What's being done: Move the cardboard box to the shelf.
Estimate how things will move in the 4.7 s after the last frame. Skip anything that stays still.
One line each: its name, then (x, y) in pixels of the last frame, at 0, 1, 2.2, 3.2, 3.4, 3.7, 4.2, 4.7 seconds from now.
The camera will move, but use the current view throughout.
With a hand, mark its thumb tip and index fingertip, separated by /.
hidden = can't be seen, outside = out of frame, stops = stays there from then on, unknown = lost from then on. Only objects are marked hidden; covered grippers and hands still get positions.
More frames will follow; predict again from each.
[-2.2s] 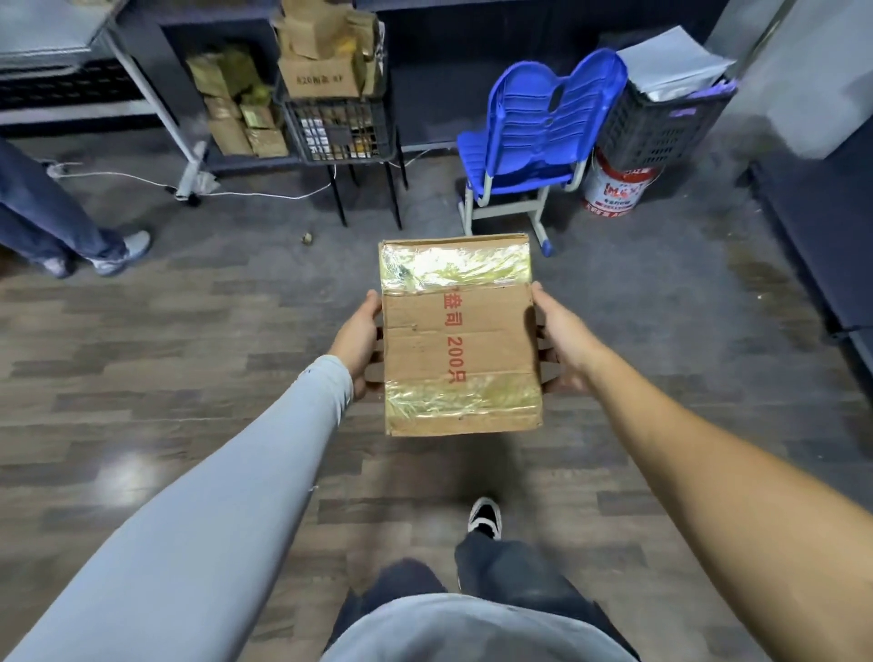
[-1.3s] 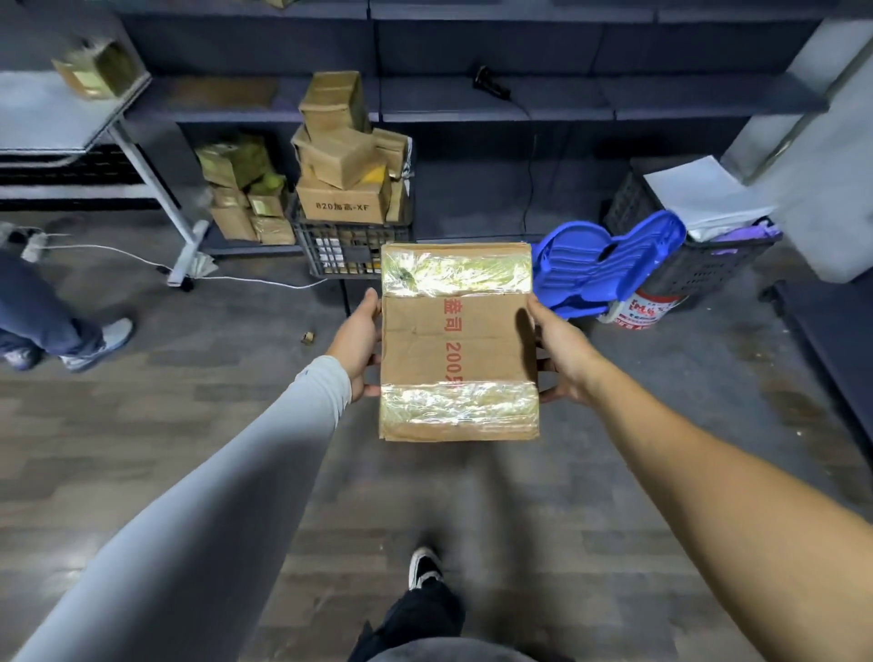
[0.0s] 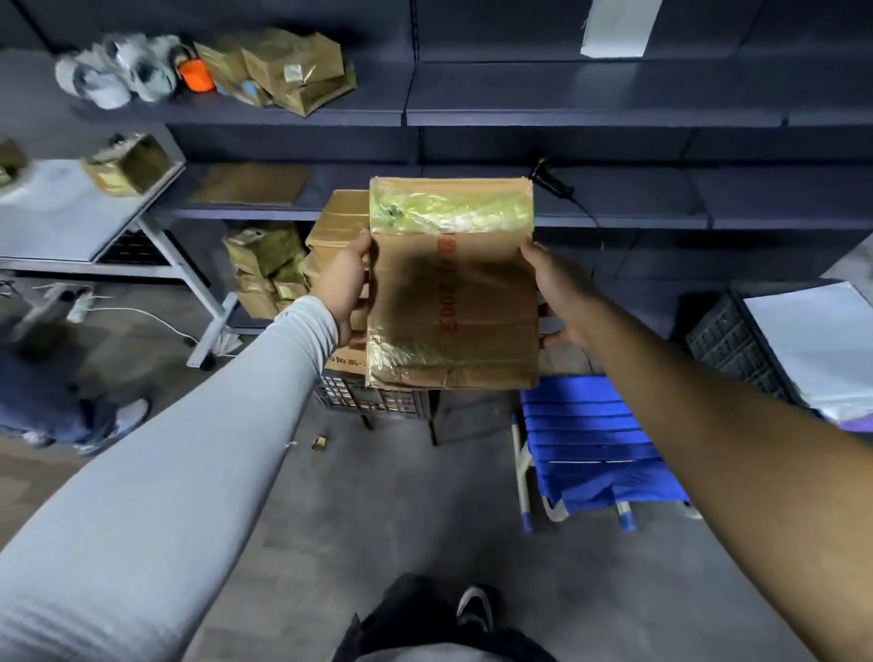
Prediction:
cardboard box with yellow tape and red print: (453, 284) (358, 172) (356, 188) (337, 187) stops
left hand: (371, 234)/(392, 254) (300, 106)/(309, 122) (341, 161)/(324, 149) (403, 129)/(387, 123) (428, 126)/(409, 117) (452, 141)/(436, 126) (492, 168)/(480, 153) (480, 177)/(465, 166)
right hand: (524, 236)/(520, 249) (399, 104)/(399, 126) (382, 158)/(394, 131) (423, 137)/(419, 124) (434, 146)/(428, 129) (453, 155)/(446, 136) (498, 173)/(496, 155) (485, 184)/(479, 168)

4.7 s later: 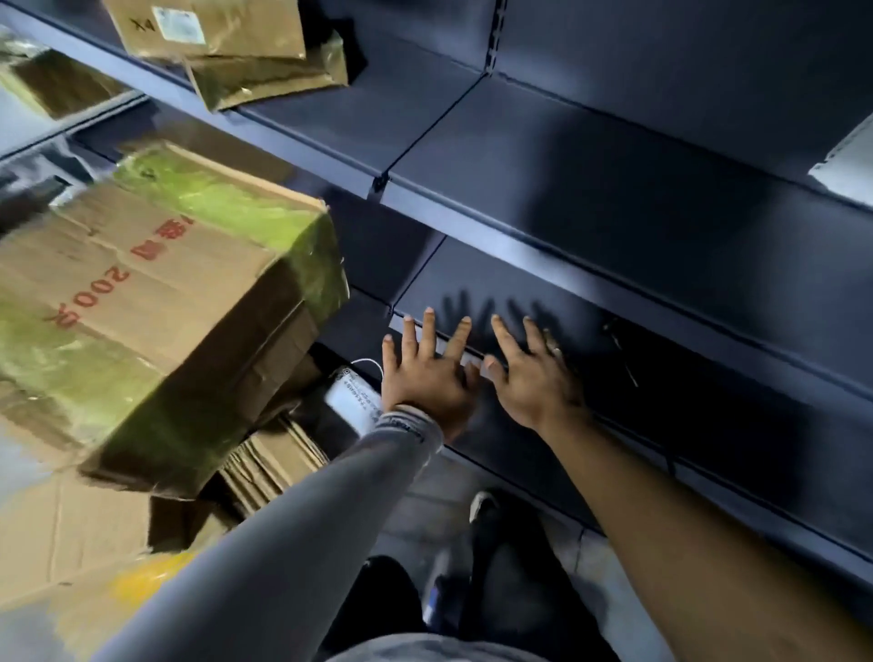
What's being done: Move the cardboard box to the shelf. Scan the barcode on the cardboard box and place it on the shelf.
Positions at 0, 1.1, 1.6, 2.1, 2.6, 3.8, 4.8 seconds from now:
cardboard box with yellow tape and red print: (157, 307) (157, 307) (157, 307) (157, 307) (157, 307) (157, 307) (184, 287)
black and orange barcode scanner: (621, 355) (621, 355) (621, 355) (621, 355) (621, 355) (472, 353) (319, 239)
left hand: (474, 357)/(463, 314) (479, 428)/(461, 391) (514, 421)/(499, 383) (575, 403)/(565, 367) (589, 365)/(583, 331) (449, 393)/(430, 343) (173, 367)/(112, 312)
right hand: (488, 358)/(497, 316) (482, 418)/(482, 379) (530, 409)/(538, 369) (589, 391)/(604, 356) (597, 356)/(631, 321) (469, 370)/(480, 346) (297, 254)/(317, 227)

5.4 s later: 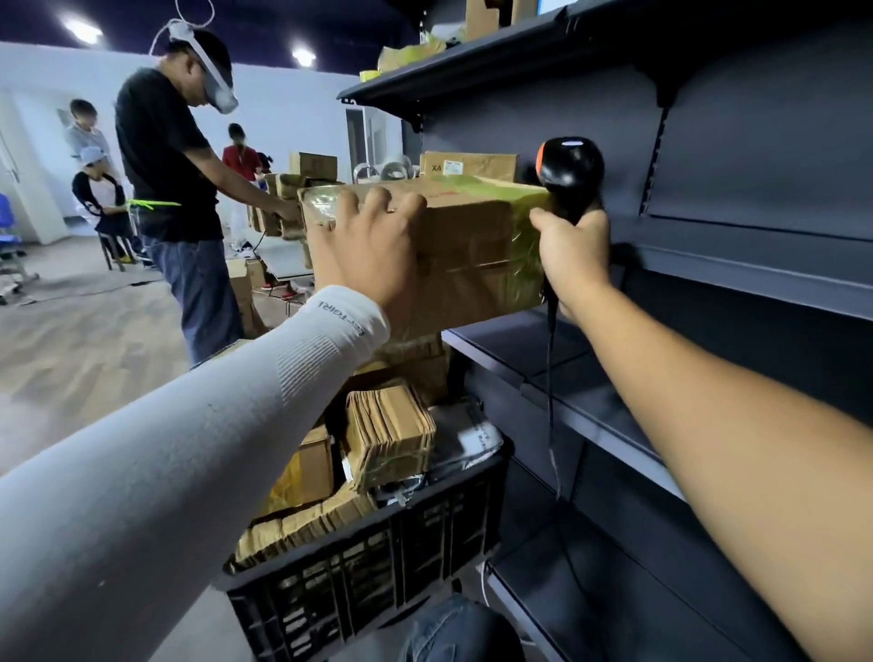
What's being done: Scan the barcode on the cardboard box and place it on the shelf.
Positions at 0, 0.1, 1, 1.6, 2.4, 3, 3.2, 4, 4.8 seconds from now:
cardboard box with yellow tape and red print: (430, 252) (450, 269) (581, 345) (629, 404) (652, 512) (663, 531) (658, 539) (630, 569) (641, 580)
black and orange barcode scanner: (570, 180) (595, 198) (782, 392) (852, 515) outside outside outside (852, 654) outside
left hand: (409, 242)/(406, 202) (438, 269)/(421, 219) (535, 392)/(537, 346) (578, 468)/(576, 432) (601, 570)/(591, 523) (572, 567)/(551, 500) (529, 507)/(512, 458) (479, 461)/(500, 502) (507, 537)/(523, 544)
right hand: (535, 209)/(554, 210) (557, 226)/(577, 218) (698, 404)/(732, 379) (768, 524)/(807, 499) outside (802, 633)/(816, 601) (788, 634)/(804, 606) (797, 631)/(773, 613) (802, 661)/outside

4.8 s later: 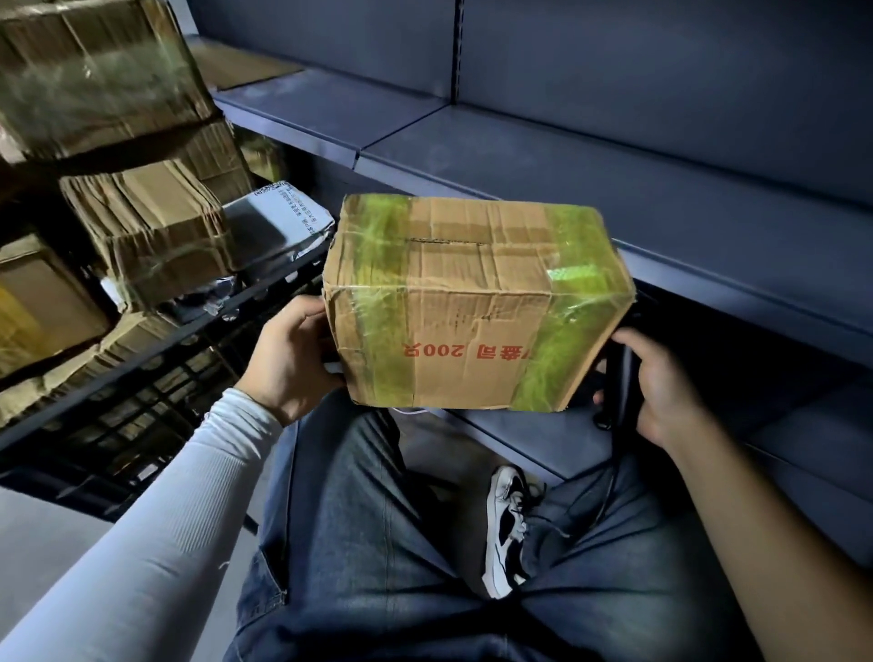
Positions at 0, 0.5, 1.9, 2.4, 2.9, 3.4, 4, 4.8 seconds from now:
cardboard box with yellow tape and red print: (475, 300) (471, 314) (491, 345) (497, 345) (507, 350) (499, 363) (482, 343) (471, 346)
black and orange barcode scanner: (623, 369) (596, 395) (622, 378) (624, 359) (633, 340) (634, 357) (571, 369) (564, 378)
left hand: (334, 303)/(362, 311) (353, 352)/(373, 331) (378, 377)/(399, 325) (391, 323)/(410, 331) (414, 336)/(425, 337) (415, 355)/(424, 336) (411, 337)/(414, 314) (407, 338)/(407, 315)
right hand: (605, 329)/(590, 338) (597, 356)/(570, 366) (603, 349)/(581, 361) (573, 371)/(579, 353) (594, 369)/(595, 348) (601, 366)/(612, 352) (559, 403)/(564, 401) (569, 415)/(581, 421)

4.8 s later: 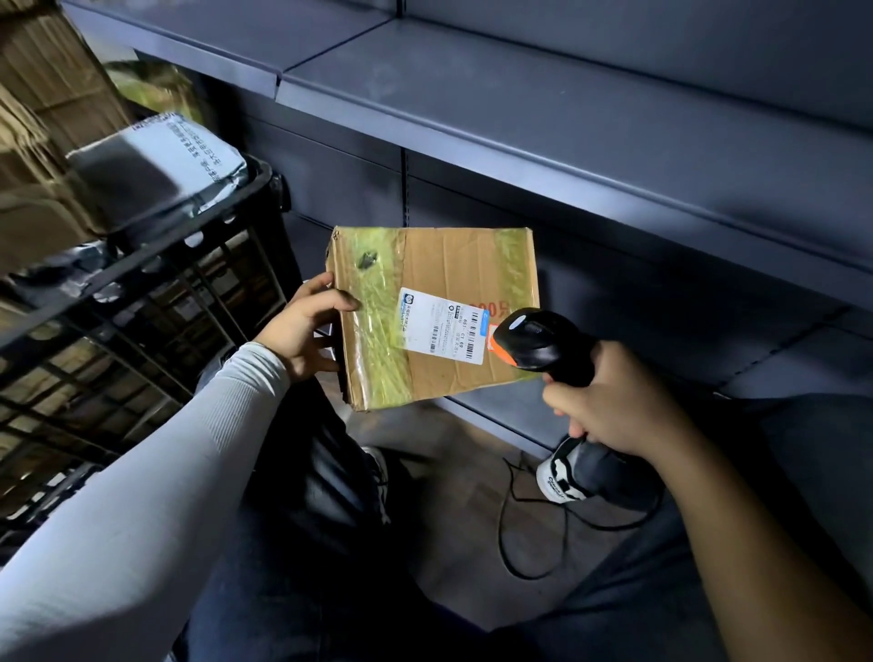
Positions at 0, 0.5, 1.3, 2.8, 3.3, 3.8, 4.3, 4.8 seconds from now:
cardboard box with yellow tape and red print: (434, 314) (428, 288) (374, 295) outside outside outside outside outside
black and orange barcode scanner: (543, 347) (581, 295) (630, 223) outside outside outside outside outside
left hand: (354, 309)/(355, 280) (319, 282)/(333, 287) (135, 210)/(244, 255) (421, 9)/(380, 40) (433, 4)/outside outside outside outside
right hand: (550, 390)/(564, 396) (553, 310)/(558, 313) (564, 273)/(568, 267) (411, 17)/outside (481, 21)/outside outside outside outside

